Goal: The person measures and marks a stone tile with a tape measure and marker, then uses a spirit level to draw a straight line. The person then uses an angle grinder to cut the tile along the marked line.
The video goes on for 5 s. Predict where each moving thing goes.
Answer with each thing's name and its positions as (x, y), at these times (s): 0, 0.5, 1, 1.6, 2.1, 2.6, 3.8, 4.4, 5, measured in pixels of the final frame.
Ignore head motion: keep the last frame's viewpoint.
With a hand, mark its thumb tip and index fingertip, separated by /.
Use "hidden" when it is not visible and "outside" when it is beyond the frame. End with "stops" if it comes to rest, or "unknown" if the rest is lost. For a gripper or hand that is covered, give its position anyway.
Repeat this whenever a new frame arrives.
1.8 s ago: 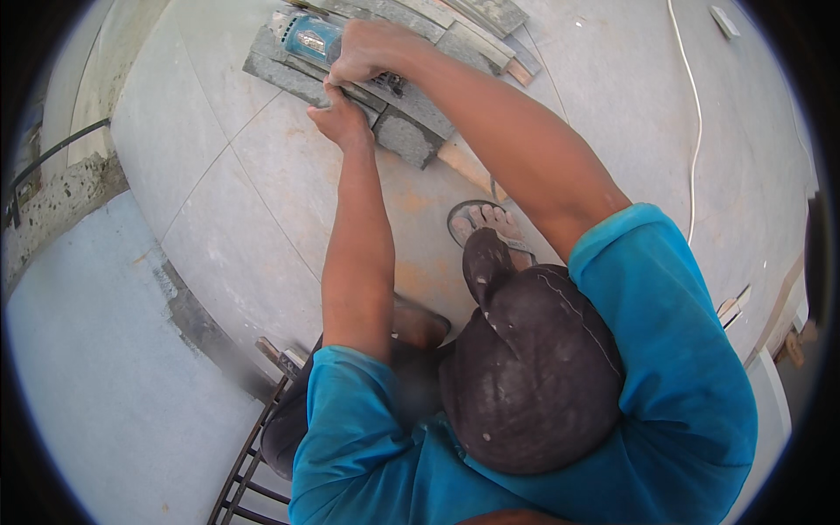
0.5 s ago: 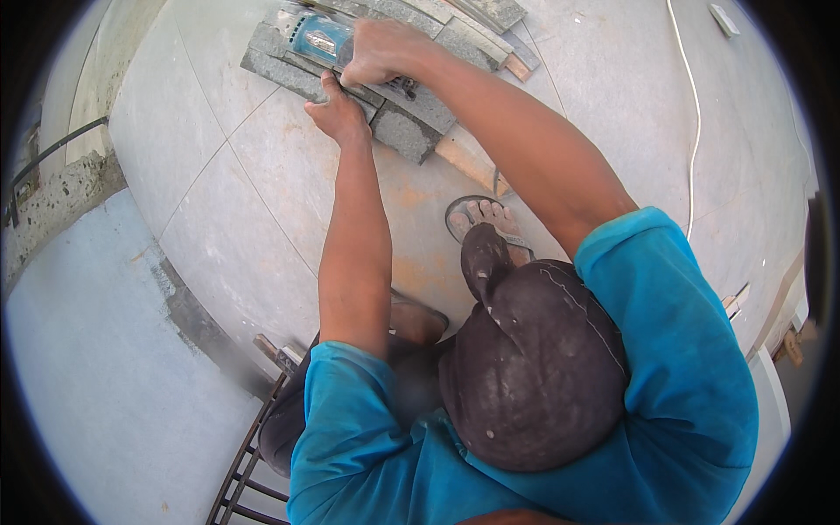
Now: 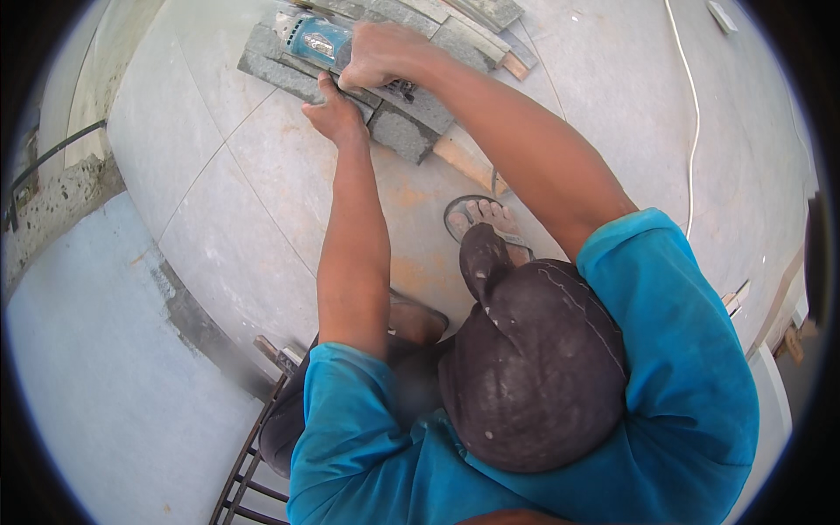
blue angle grinder: (325, 43) (318, 37) (316, 38) (328, 47) (336, 48) (338, 46) (332, 42) (343, 50) (352, 51)
right hand: (353, 83)/(373, 66) (342, 80)/(354, 56) (342, 80)/(354, 54) (356, 88)/(373, 61) (369, 89)/(381, 53) (370, 87)/(381, 53) (360, 83)/(377, 64) (376, 92)/(388, 56) (385, 96)/(397, 60)

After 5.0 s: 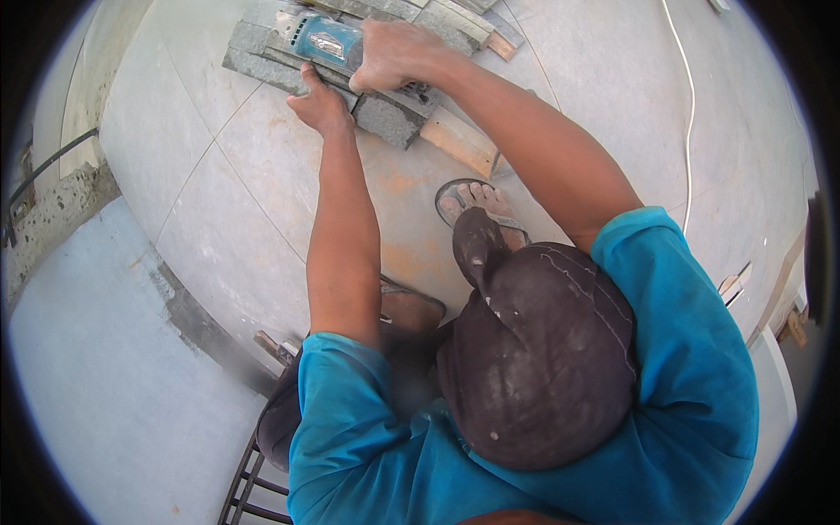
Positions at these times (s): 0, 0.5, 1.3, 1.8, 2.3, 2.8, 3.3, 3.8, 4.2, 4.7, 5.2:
blue angle grinder: (332, 42) (318, 38) (312, 36) (333, 44) (350, 51) (338, 47) (325, 41) (321, 38) (328, 42) (346, 49) (349, 48)
right hand: (367, 83)/(379, 48) (351, 76)/(362, 50) (340, 73)/(355, 54) (367, 82)/(377, 53) (385, 92)/(393, 52) (373, 88)/(384, 48) (359, 79)/(370, 46) (354, 79)/(363, 50) (363, 78)/(370, 56) (381, 89)/(390, 52) (383, 89)/(391, 55)

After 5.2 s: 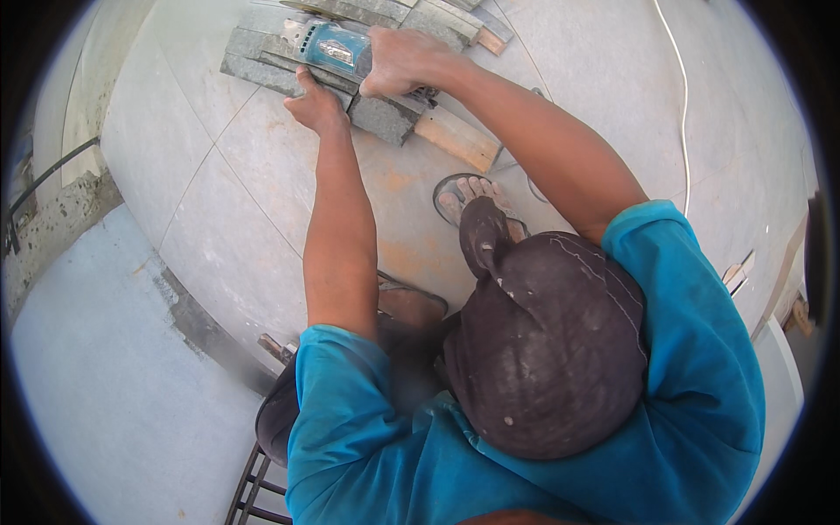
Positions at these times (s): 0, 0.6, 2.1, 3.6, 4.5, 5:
blue angle grinder: (341, 50) (324, 42) (356, 59) (363, 62) (359, 60) (345, 54)
right hand: (376, 88)/(383, 55) (360, 79)/(367, 54) (392, 100)/(399, 62) (396, 102)/(402, 60) (394, 102)/(400, 60) (378, 94)/(387, 57)

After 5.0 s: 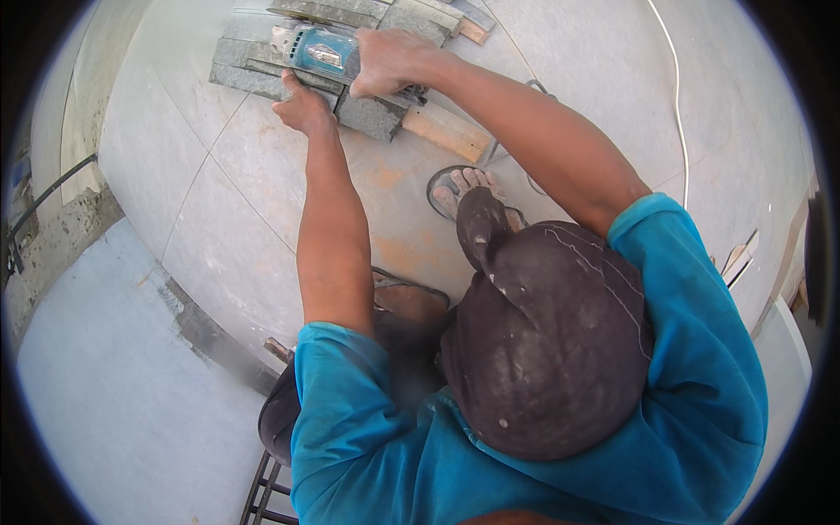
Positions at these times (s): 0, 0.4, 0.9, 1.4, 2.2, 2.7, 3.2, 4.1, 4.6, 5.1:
blue angle grinder: (329, 54) (330, 54) (355, 63) (369, 69) (382, 74) (362, 66) (344, 59) (374, 70) stops
right hand: (365, 91)/(372, 54) (367, 92)/(375, 61) (392, 102)/(398, 62) (406, 109)/(409, 66) (416, 116)/(421, 72) (399, 106)/(403, 67) (381, 97)/(387, 60) (412, 115)/(415, 72) (402, 108)/(407, 70) (407, 111)/(409, 67)

